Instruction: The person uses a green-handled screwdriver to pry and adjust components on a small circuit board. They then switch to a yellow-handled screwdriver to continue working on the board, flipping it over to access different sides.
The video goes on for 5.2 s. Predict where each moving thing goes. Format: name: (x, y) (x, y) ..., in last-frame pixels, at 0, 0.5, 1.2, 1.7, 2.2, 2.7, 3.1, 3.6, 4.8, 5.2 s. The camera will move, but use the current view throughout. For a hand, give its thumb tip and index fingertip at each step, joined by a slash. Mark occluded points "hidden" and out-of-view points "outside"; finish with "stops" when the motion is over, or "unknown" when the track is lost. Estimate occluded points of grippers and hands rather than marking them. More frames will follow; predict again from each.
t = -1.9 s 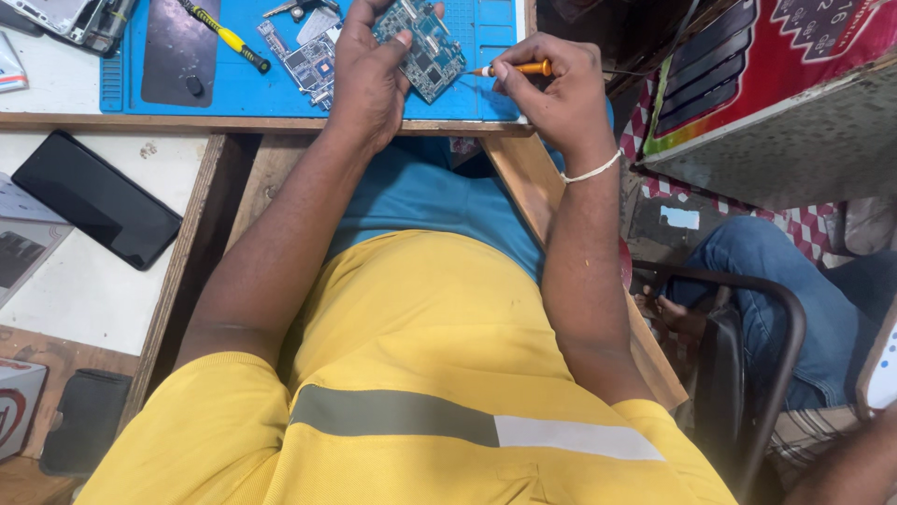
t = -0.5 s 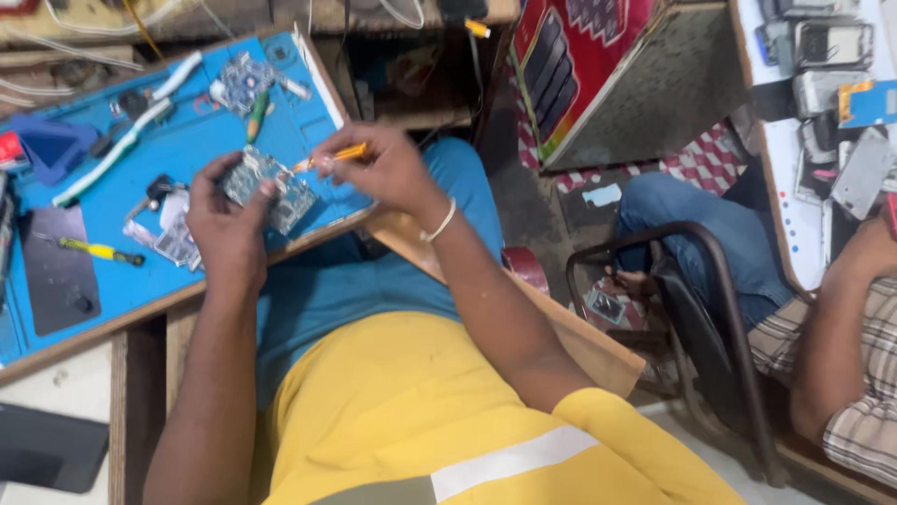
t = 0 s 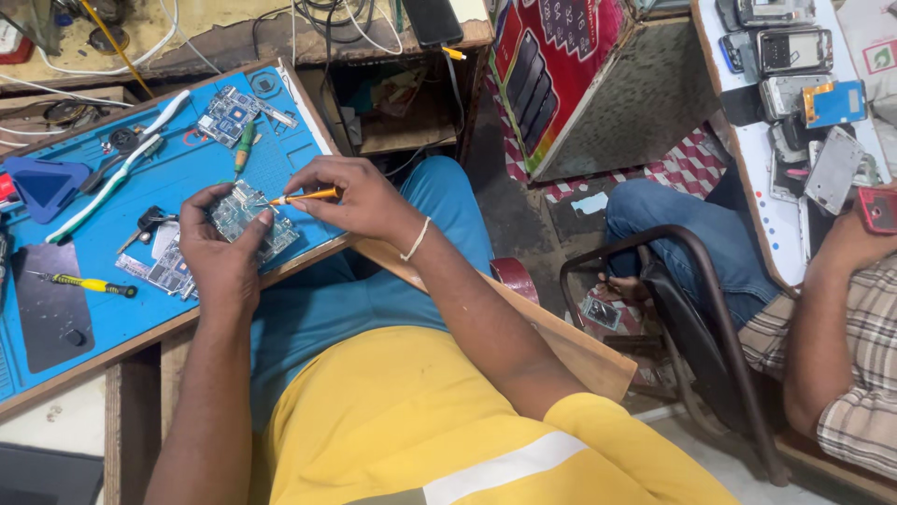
teal rectangular circuit board: (252, 223) (258, 211) (234, 202) (229, 200) (217, 204) (241, 198) (240, 201) (235, 201) (251, 201) (249, 199)
orange-yellow handled screwdriver: (307, 196) (305, 190) (298, 194) (297, 199) (285, 198) (288, 190) (299, 180) (298, 184) (315, 169) (320, 168)
left hand: (268, 215)/(225, 188) (260, 210)/(222, 184) (225, 201)/(200, 185) (228, 202)/(209, 192) (231, 207)/(203, 206) (231, 202)/(201, 206) (227, 201)/(196, 200) (221, 194)/(192, 191) (233, 196)/(211, 195) (232, 198)/(211, 195)
right hand: (298, 208)/(292, 194) (296, 198)/(296, 188) (294, 201)/(291, 190) (290, 206)/(290, 196) (284, 204)/(284, 202) (287, 198)/(288, 189) (293, 186)/(294, 176) (293, 191)/(287, 181) (297, 168)/(304, 172) (303, 166)/(310, 171)

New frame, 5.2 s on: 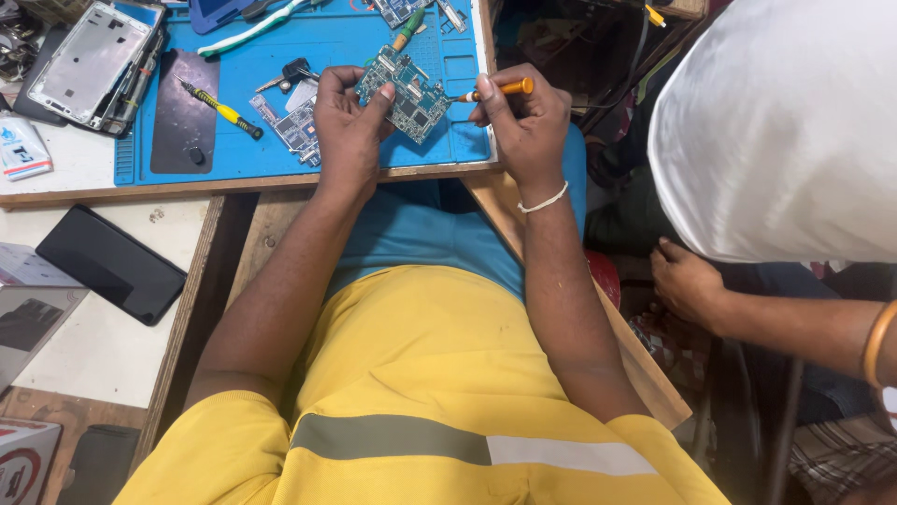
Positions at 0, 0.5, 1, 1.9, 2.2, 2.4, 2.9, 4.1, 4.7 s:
teal rectangular circuit board: (404, 94) (402, 93) (399, 96) (434, 121) stops
orange-yellow handled screwdriver: (495, 91) (493, 92) (489, 95) (478, 104) (478, 104) (477, 107) (485, 102) (485, 105) (488, 110)
left hand: (390, 86)/(370, 75) (388, 83)/(368, 74) (385, 83)/(372, 74) (424, 118)/(411, 75) (425, 118)/(413, 75) (424, 120)/(412, 78) (425, 120)/(418, 73) (425, 116)/(417, 90) (427, 117)/(420, 91)
right hand: (481, 82)/(482, 90) (480, 80)/(482, 93) (475, 84)/(476, 95) (458, 98)/(460, 94) (457, 98)/(458, 95) (457, 99)/(457, 99) (467, 92)/(463, 89) stops

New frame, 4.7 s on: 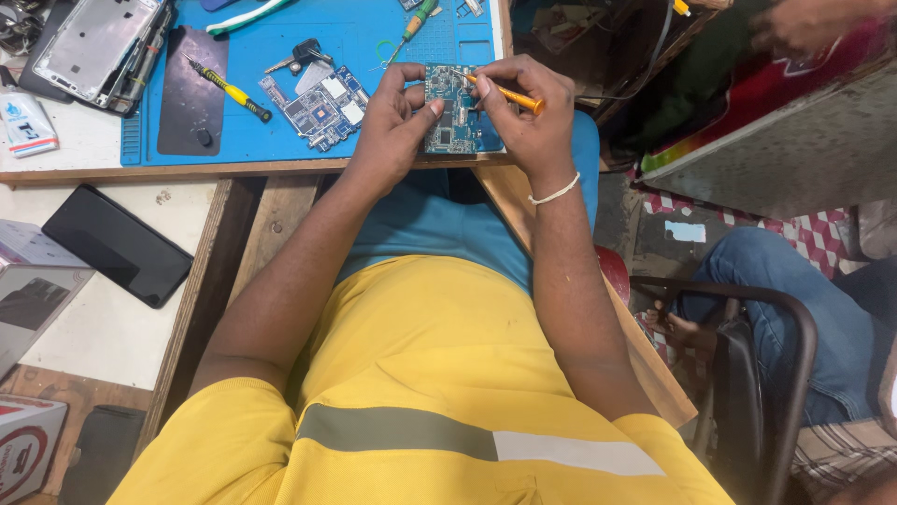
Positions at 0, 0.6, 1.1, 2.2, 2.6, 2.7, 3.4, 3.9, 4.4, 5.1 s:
teal rectangular circuit board: (451, 109) (451, 108) (449, 99) (433, 107) (434, 97) (432, 96) (417, 88) (410, 91) (413, 89) (417, 94)
orange-yellow handled screwdriver: (505, 93) (504, 93) (496, 89) (500, 77) (496, 79) (497, 78) (490, 71) (488, 70) (487, 73) (487, 79)
left hand: (440, 100)/(433, 72) (441, 99)/(433, 71) (438, 117)/(430, 59) (416, 92)/(424, 71) (431, 93)/(431, 68) (444, 87)/(439, 66) (431, 118)/(409, 62) (423, 126)/(403, 58) (422, 126)/(405, 61) (426, 130)/(408, 66)
right hand: (481, 80)/(480, 75) (480, 82)/(479, 79) (474, 81)/(474, 72) (481, 66)/(481, 64) (476, 63)/(479, 64) (474, 60)/(477, 62) (466, 69)/(472, 65) (465, 70)/(471, 67) stops

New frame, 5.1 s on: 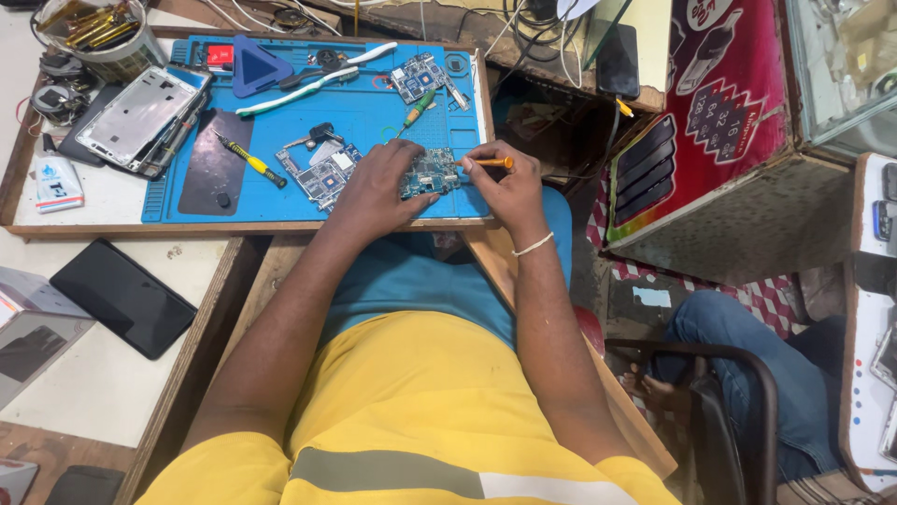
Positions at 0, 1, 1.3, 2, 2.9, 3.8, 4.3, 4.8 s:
teal rectangular circuit board: (426, 173) (437, 147) (494, 68) (465, 130) (443, 150) (448, 155) stops
orange-yellow handled screwdriver: (484, 163) (503, 151) (571, 117) (596, 176) (580, 188) (576, 203) (579, 210) (585, 211)
left hand: (432, 201)/(420, 151) (444, 177)/(432, 116) (487, 120)/(473, 28) (467, 186)/(444, 79) (446, 202)/(424, 113) (453, 205)/(425, 117) stops
right hand: (466, 161)/(470, 158) (487, 144)/(490, 143) (554, 108)/(562, 99) (572, 159)/(589, 144) (548, 175)/(561, 162) (545, 191)/(559, 177) (544, 201)/(558, 185) (555, 199)/(569, 187)

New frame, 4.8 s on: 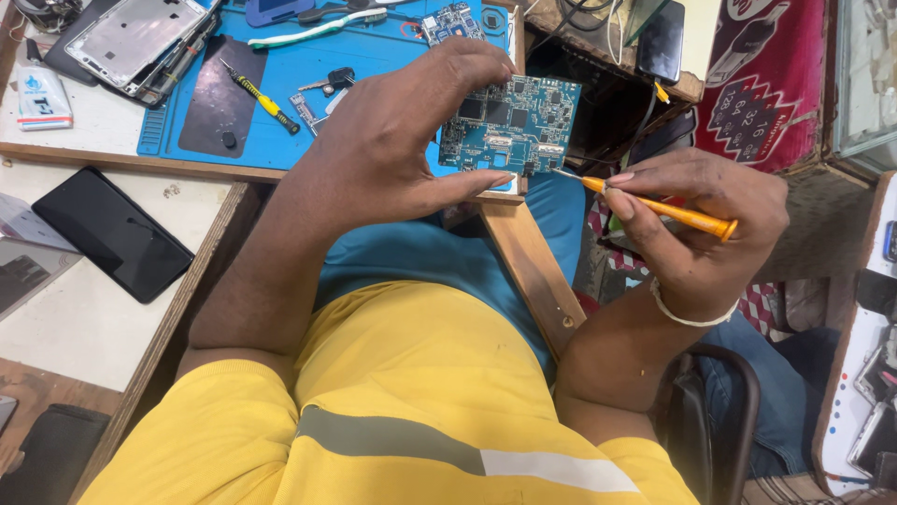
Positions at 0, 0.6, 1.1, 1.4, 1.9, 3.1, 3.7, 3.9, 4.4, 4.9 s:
teal rectangular circuit board: (510, 123) (510, 127) (515, 134) (518, 137) (522, 135) (523, 138) (532, 145) (536, 153) (543, 162) (527, 161)
orange-yellow handled screwdriver: (648, 202) (651, 200) (667, 186) (663, 181) (659, 167) (668, 182) (668, 182) (675, 199) (687, 202) (667, 183)
left hand: (500, 180)/(492, 78) (499, 182)/(497, 83) (507, 194)/(504, 89) (513, 197)/(509, 91) (514, 196)/(513, 92) (524, 198)/(514, 93) (534, 204)/(517, 108) (535, 211)/(517, 109) (536, 224)/(522, 76) (522, 221)/(508, 61)
right hand: (616, 185)/(634, 174) (616, 184)/(634, 174) (638, 166)/(655, 160) (636, 162)/(653, 151) (628, 148)/(651, 139) (636, 167)/(660, 151) (640, 164)/(662, 153) (644, 176)/(668, 163) (659, 184)/(681, 166) (650, 171)/(669, 152)

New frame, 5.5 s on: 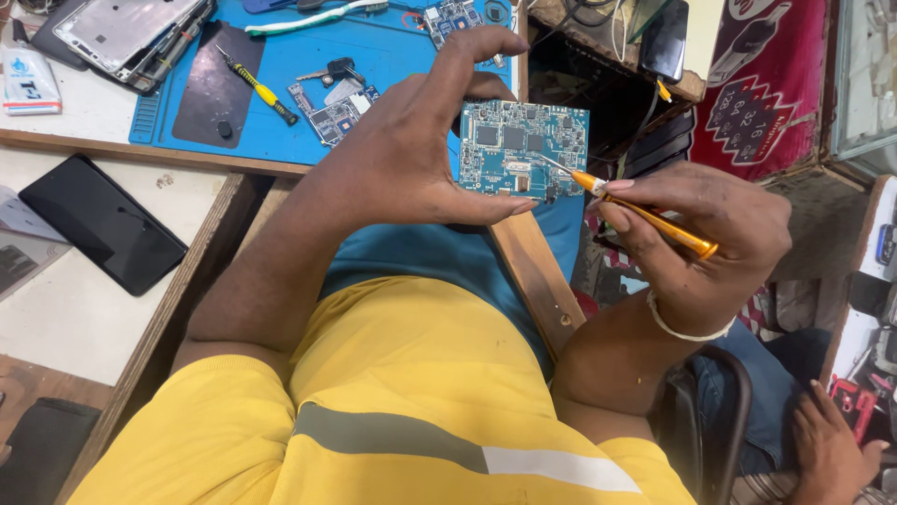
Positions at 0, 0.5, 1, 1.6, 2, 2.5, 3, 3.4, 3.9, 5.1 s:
teal rectangular circuit board: (523, 149) (534, 163) (538, 161) (537, 164) (534, 165) (522, 158) (537, 134) (522, 141) (534, 153) (558, 155)
orange-yellow handled screwdriver: (631, 209) (613, 210) (629, 206) (680, 233) (668, 236) (681, 174) (655, 106) (736, 143) (677, 197) (684, 213)
left hand: (523, 210)/(511, 51) (528, 221)/(528, 70) (529, 217)/(532, 80) (530, 219)/(530, 122) (530, 217)/(519, 128) (518, 209)/(508, 118) (526, 189)/(521, 97) (515, 193)/(510, 100) (531, 211)/(526, 109) (531, 202)/(565, 106)
right hand: (609, 197)/(627, 177) (590, 202)/(604, 181) (609, 195)/(623, 182) (659, 219)/(672, 211) (638, 227)/(654, 211) (683, 148)/(685, 153) (651, 73)/(652, 76) (719, 137)/(741, 123) (663, 187)/(683, 170) (665, 200)/(692, 189)

